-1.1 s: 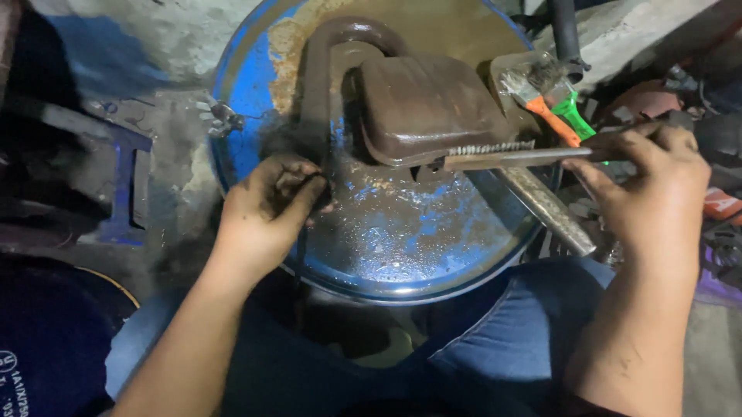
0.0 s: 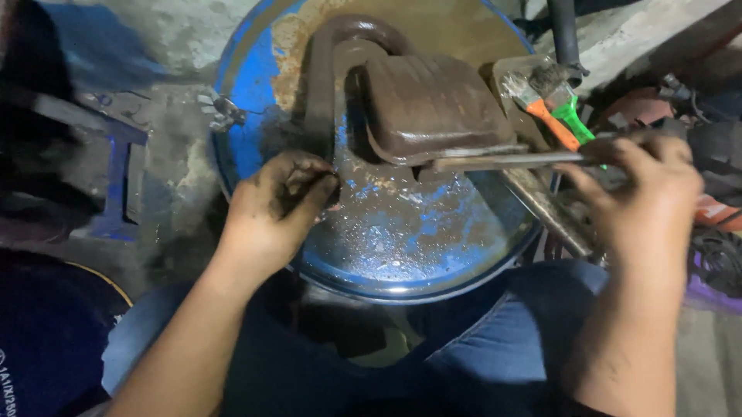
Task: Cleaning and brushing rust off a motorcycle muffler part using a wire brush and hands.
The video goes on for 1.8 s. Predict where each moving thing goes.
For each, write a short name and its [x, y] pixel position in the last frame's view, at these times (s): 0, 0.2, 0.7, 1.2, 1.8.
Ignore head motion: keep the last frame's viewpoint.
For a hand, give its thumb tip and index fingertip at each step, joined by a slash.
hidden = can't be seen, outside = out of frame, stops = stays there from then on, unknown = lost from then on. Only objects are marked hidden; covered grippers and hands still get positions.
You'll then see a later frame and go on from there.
long-handled wire brush: [527, 160] [502, 166] [496, 168] [498, 166] [557, 156]
left hand: [329, 185]/[326, 172] [322, 186]/[316, 172] [328, 185]/[328, 178] [323, 190]/[320, 177] [331, 207]/[329, 184]
right hand: [557, 166]/[593, 148] [530, 174]/[559, 158] [520, 176]/[562, 168] [523, 173]/[569, 166] [588, 162]/[616, 149]

